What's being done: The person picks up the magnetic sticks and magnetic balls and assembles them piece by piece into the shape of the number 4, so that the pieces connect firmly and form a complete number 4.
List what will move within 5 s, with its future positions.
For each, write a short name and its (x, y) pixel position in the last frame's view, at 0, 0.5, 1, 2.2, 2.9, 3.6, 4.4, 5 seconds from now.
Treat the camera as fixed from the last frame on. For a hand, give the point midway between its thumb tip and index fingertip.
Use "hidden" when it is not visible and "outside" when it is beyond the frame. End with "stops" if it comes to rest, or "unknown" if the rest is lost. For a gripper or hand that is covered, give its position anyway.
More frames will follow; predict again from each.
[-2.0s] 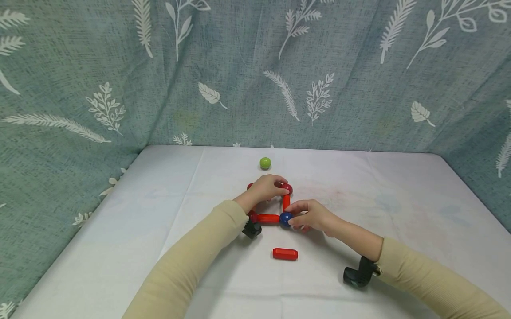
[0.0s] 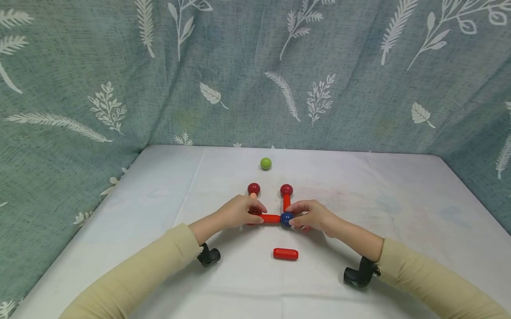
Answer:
red magnetic stick: (286, 254) (286, 254) (285, 254) (294, 248) (293, 247) (291, 243) (289, 239) (288, 239)
right hand: (278, 217) (283, 220) (277, 252) (279, 242) (281, 251) (280, 246) stops

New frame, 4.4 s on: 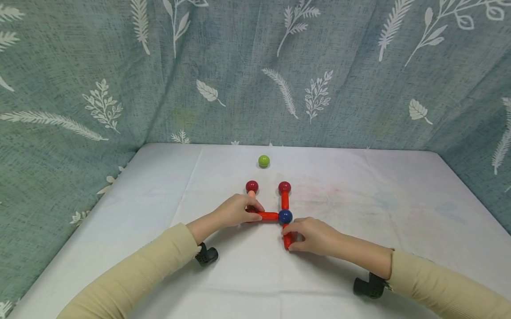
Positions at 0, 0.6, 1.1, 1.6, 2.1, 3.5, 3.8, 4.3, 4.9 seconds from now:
green magnetic ball: (263, 161) (263, 161) (263, 161) (263, 161) (263, 161) (267, 163) (273, 164) (297, 175) (309, 224)
left hand: (253, 216) (253, 216) (253, 216) (253, 216) (254, 216) (275, 227) (277, 232) stops
right hand: (276, 243) (274, 243) (275, 241) (275, 240) (280, 189) (254, 165) (260, 165) (284, 176) (294, 225)

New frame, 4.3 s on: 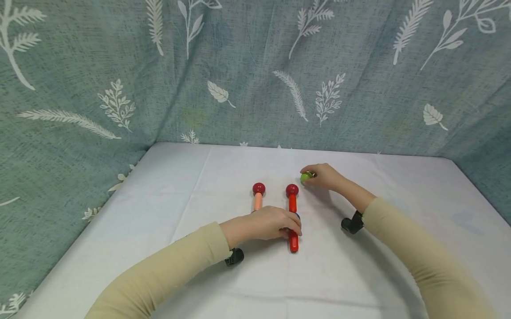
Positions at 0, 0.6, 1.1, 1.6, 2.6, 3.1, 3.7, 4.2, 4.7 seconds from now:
green magnetic ball: (307, 178) (318, 229) (308, 254) (305, 257) (303, 257) (300, 258) (298, 258) stops
right hand: (293, 178) (302, 228) (298, 253) (295, 258) (293, 259) (291, 260) (290, 259) (286, 259) (292, 234)

